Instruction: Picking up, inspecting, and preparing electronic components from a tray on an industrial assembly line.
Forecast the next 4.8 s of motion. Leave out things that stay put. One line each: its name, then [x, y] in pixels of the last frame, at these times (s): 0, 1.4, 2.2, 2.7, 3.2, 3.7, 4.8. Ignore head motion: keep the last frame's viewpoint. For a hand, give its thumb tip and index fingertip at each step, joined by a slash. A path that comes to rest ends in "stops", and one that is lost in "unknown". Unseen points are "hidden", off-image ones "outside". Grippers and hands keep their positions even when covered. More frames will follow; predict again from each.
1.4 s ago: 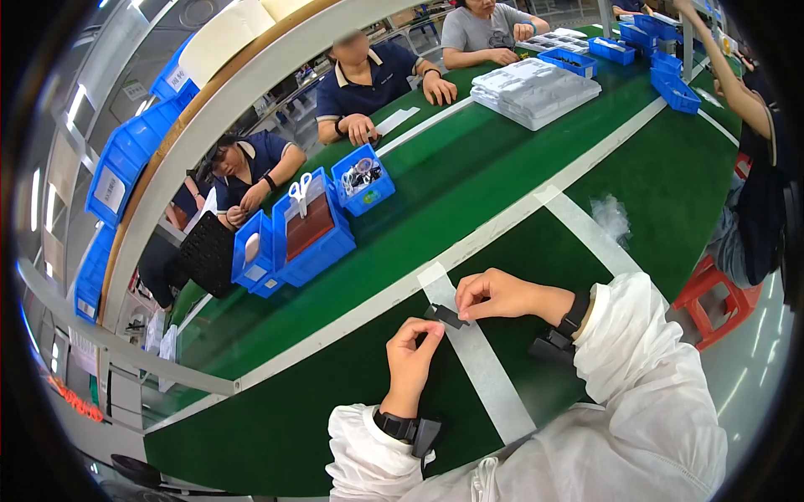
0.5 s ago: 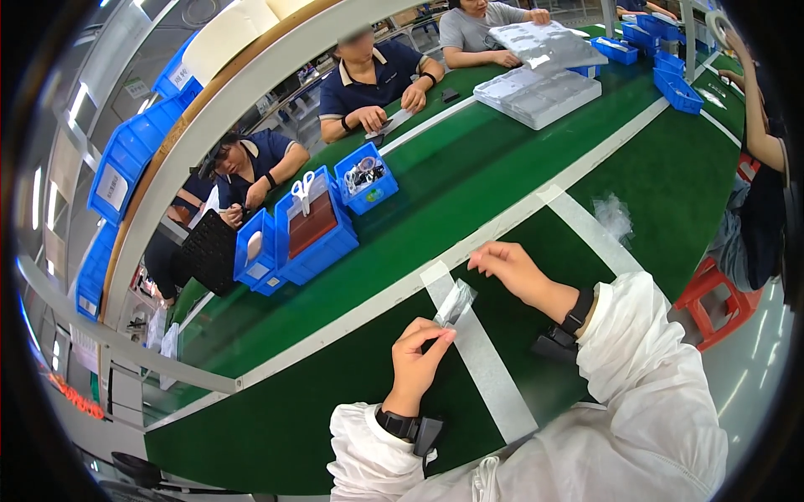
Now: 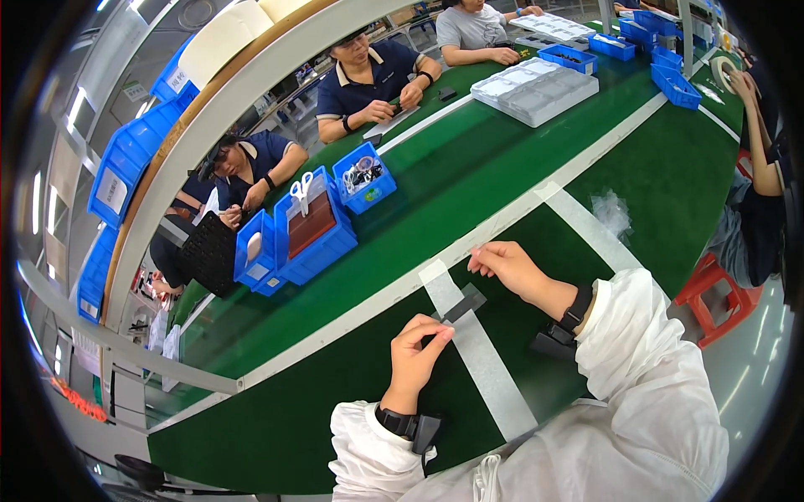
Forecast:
small black piece with clear film: [461, 306] [446, 275] [445, 316] [441, 317] [450, 318] [460, 321] [460, 318]
left hand: [451, 334]/[450, 329] [418, 316]/[421, 315] [418, 314]/[430, 315] [423, 320]/[425, 323] [430, 320]/[432, 324] [436, 324]/[438, 329] [430, 318]/[433, 316]
right hand: [478, 247]/[472, 265] [466, 279]/[467, 285] [472, 308]/[472, 310] [466, 265]/[474, 279] [470, 271]/[474, 281] [473, 296]/[472, 298] [476, 304]/[477, 302]

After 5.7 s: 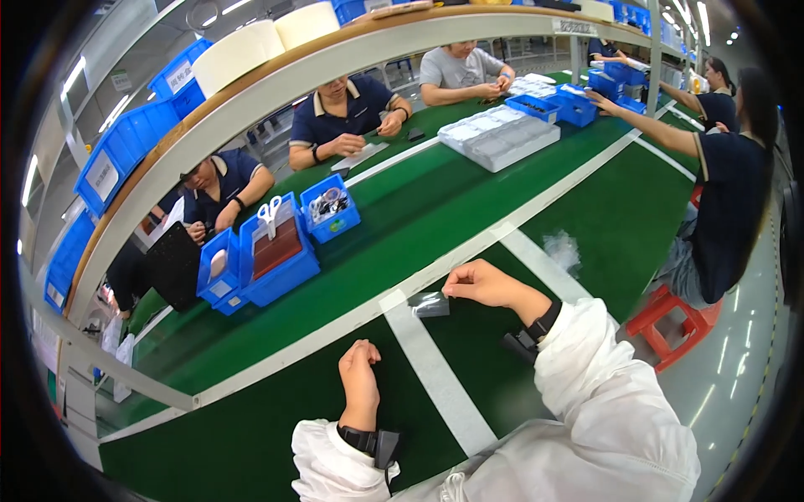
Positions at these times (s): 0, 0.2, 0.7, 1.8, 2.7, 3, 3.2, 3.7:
small black piece with clear film: [431, 305] [496, 208] [580, 227] hidden hidden hidden hidden hidden
clump of clear plastic film scraps: [562, 252] [562, 252] [562, 252] [552, 241] [600, 232] [605, 231] [609, 231] [639, 209]
left hand: [365, 342]/[369, 361] [366, 342]/[373, 359] [373, 341]/[381, 357] [370, 345]/[379, 357] [366, 340]/[376, 355] [371, 341]/[378, 356] [367, 343]/[372, 359] [286, 369]/[289, 393]
right hand: [448, 292]/[446, 295] [519, 214]/[513, 214] [592, 226]/[594, 227] [544, 243]/[562, 244] [605, 227]/[607, 226] [611, 220]/[609, 221] [611, 218]/[608, 219] [634, 220]/[637, 215]

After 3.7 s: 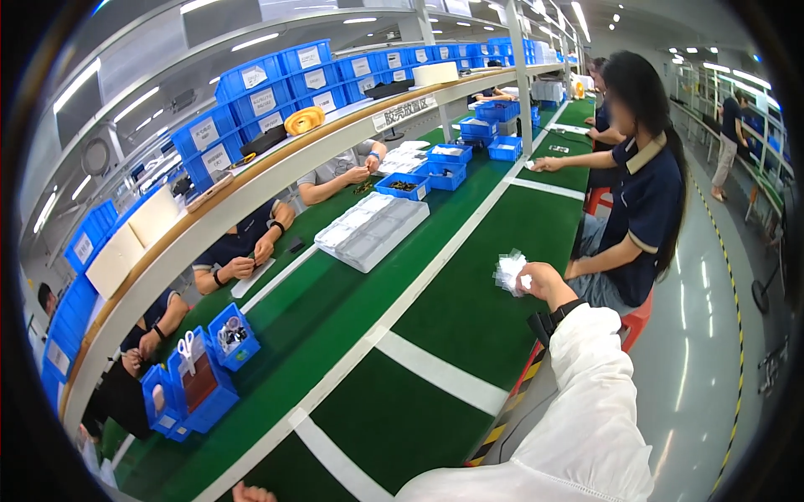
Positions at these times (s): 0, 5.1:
right hand: [518, 273]/[520, 267] [644, 233]/[633, 268]

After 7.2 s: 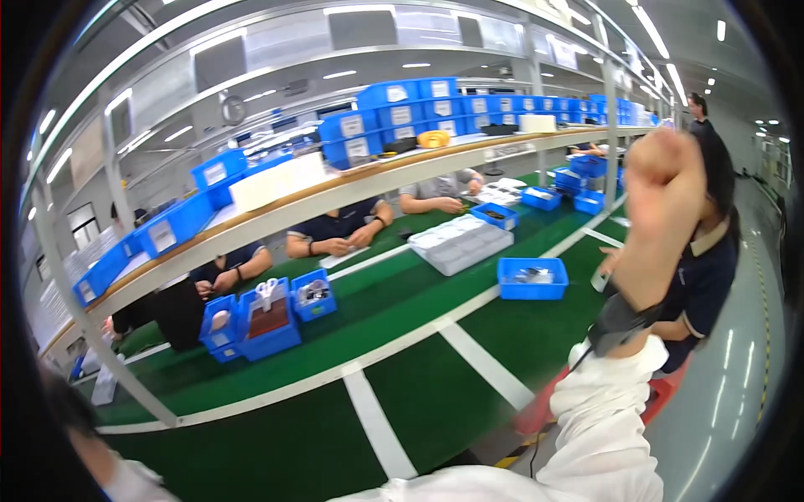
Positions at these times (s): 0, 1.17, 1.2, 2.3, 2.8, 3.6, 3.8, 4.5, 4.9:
left hand: [112, 285]/[120, 303] [360, 393]/[345, 403] [360, 392]/[345, 403] [343, 381]/[339, 410] [355, 384]/[340, 409] [350, 383]/[338, 406] [351, 383]/[338, 406] [350, 384]/[338, 407] [356, 385]/[349, 414]
right hand: [673, 136]/[683, 175] [365, 401]/[380, 392] [364, 400]/[380, 391] [360, 399]/[381, 395] [359, 398]/[376, 396] [352, 393]/[364, 397] [351, 393]/[365, 399] [350, 391]/[363, 398] [355, 396]/[362, 404]

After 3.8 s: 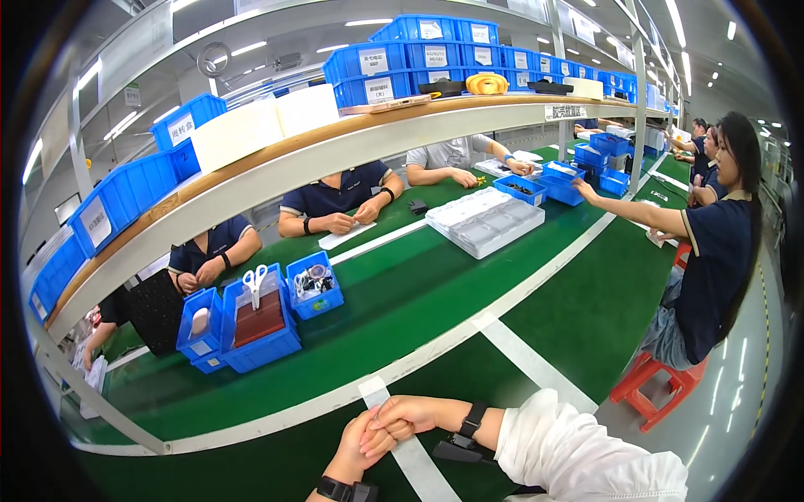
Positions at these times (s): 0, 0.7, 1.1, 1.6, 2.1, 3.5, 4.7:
left hand: [371, 406]/[358, 438] [369, 408]/[358, 440] [380, 412]/[374, 449] [371, 406]/[370, 444] stops

